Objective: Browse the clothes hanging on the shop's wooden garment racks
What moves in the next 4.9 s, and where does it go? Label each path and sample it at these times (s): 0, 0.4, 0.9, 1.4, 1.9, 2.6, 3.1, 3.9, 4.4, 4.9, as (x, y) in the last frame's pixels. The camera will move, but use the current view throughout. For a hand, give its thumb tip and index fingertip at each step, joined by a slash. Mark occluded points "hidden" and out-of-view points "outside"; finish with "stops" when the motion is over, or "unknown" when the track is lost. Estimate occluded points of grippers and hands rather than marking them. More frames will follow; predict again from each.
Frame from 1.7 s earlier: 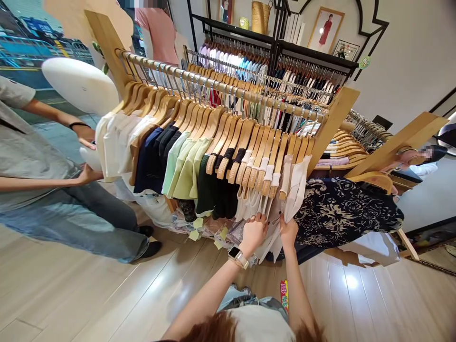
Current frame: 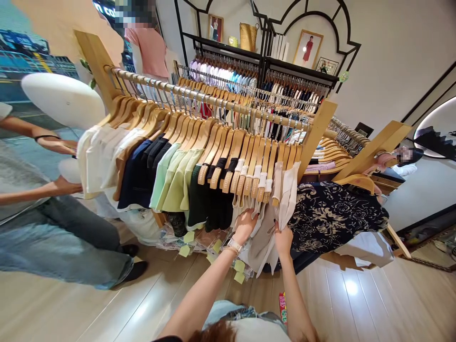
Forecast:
cream sleeveless top on wooden hanger: (288, 199) (288, 199) (287, 200) (288, 200) (287, 200) (286, 199) (286, 203) (284, 211) (281, 211) (280, 211)
left hand: (256, 214)/(255, 210) (255, 216)/(255, 213) (253, 218)/(253, 206) (258, 223)/(262, 214) (256, 225)/(261, 214) (257, 228)/(261, 223) (269, 202)/(272, 188) (285, 142)/(289, 128) (294, 128)/(296, 122) (300, 130)/(302, 121)

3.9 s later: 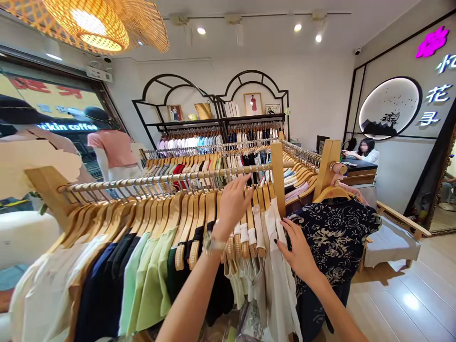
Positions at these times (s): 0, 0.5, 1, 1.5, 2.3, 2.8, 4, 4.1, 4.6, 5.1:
left hand: (251, 189)/(251, 175) (257, 170)/(258, 164) (263, 170)/(262, 162) (262, 169)/(263, 162) (262, 168)/(261, 157) (248, 172)/(250, 164) (231, 170)/(236, 163) (231, 170)/(235, 165) (223, 169)/(228, 166) (217, 169)/(222, 165)
right hand: (280, 241)/(279, 225) (283, 253)/(276, 233) (281, 254)/(273, 234) (285, 255)/(277, 234) (287, 282)/(291, 258) (281, 289)/(284, 264) (280, 289)/(281, 267) (278, 288)/(281, 267) (277, 283)/(286, 260) (276, 266)/(283, 244)

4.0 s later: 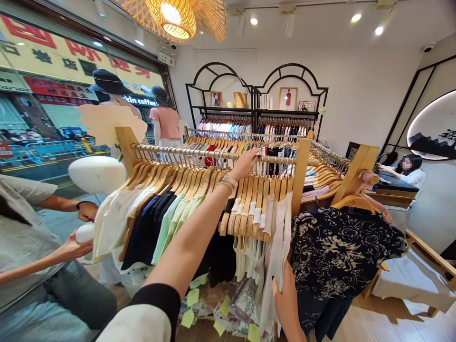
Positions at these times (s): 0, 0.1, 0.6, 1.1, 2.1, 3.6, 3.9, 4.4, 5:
cream sleeveless top on wooden hanger: (282, 247) (283, 247) (283, 246) (284, 244) (280, 233) (282, 238) (282, 237) (283, 239) (283, 243)
left hand: (258, 157)/(263, 152) (257, 157)/(261, 154) (251, 155)/(255, 154) (246, 155)/(250, 152) (243, 155)/(248, 154) (270, 159)/(272, 165) (273, 159)/(274, 162) (273, 157)/(273, 161) (273, 160)/(276, 164)
right hand: (279, 278)/(284, 259) (278, 277)/(284, 259) (278, 272)/(290, 254) (280, 255)/(292, 237) (279, 226)/(283, 210) (283, 233)/(282, 209) stops

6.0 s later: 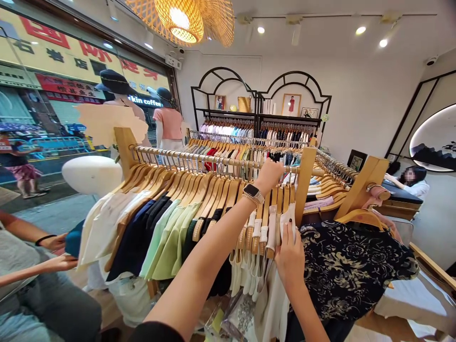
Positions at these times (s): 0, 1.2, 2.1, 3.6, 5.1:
left hand: (273, 172)/(277, 172) (284, 174)/(280, 171) (291, 173)/(291, 167) (290, 173)/(288, 170) (287, 174)/(291, 171)

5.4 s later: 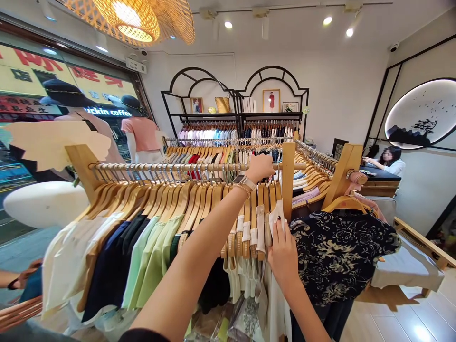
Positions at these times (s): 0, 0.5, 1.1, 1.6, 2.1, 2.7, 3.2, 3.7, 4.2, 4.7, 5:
cream sleeveless top on wooden hanger: (278, 257) (276, 254) (276, 252) (274, 254) (276, 253) (264, 253) stops
bunch of white camisoles on wooden hangers: (244, 248) (243, 247) (244, 248) (241, 249) (244, 248) (242, 251) (238, 258) stops
right hand: (274, 245)/(274, 223) (273, 244)/(273, 223) (274, 243)/(273, 223) (275, 243)/(274, 222) (278, 247)/(283, 230) (283, 197)/(277, 181) (280, 176)/(274, 162) (275, 180)/(272, 161) (278, 177)/(274, 162) stops

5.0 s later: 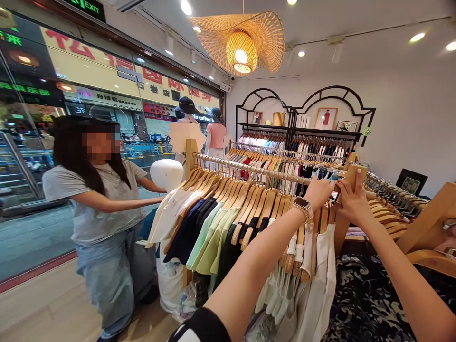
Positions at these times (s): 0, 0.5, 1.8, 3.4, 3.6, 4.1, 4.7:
bunch of white camisoles on wooden hangers: (286, 264) (286, 264) (286, 264) (283, 253) (286, 254) (282, 252) (281, 261)
left hand: (330, 194)/(331, 187) (330, 191)/(331, 188) (331, 194)/(331, 189) (290, 253)/(290, 244) (287, 258)/(289, 245) (296, 274)/(291, 249) (290, 277)/(289, 251)
right hand: (338, 199)/(335, 181) (337, 199)/(335, 183) (336, 200)/(335, 183) (311, 188)/(312, 174) (307, 187)/(309, 174) (308, 190)/(312, 171) (307, 189)/(311, 178)

